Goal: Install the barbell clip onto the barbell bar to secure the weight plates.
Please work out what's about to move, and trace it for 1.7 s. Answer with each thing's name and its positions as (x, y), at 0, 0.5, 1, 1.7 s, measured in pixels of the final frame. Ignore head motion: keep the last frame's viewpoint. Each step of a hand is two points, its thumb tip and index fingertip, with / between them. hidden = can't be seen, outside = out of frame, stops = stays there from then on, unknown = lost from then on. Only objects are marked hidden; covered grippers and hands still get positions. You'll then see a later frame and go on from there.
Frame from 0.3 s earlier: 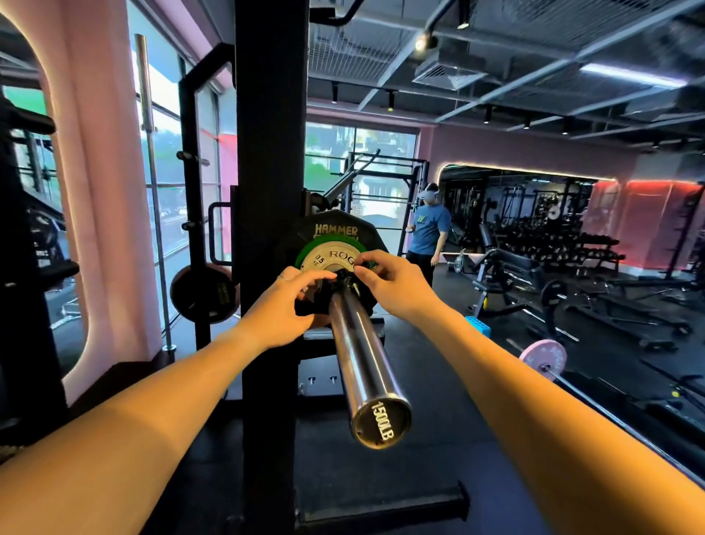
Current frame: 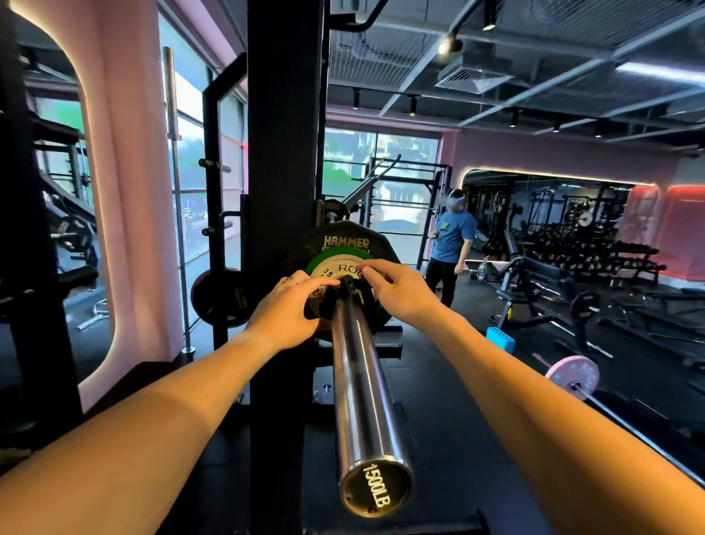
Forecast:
left hand: (326, 316)/(339, 279) (323, 314)/(332, 286) (331, 316)/(329, 290) (295, 322)/(303, 278)
right hand: (365, 268)/(356, 265) (362, 257)/(352, 257) (373, 272)/(368, 282) (355, 274)/(360, 277)

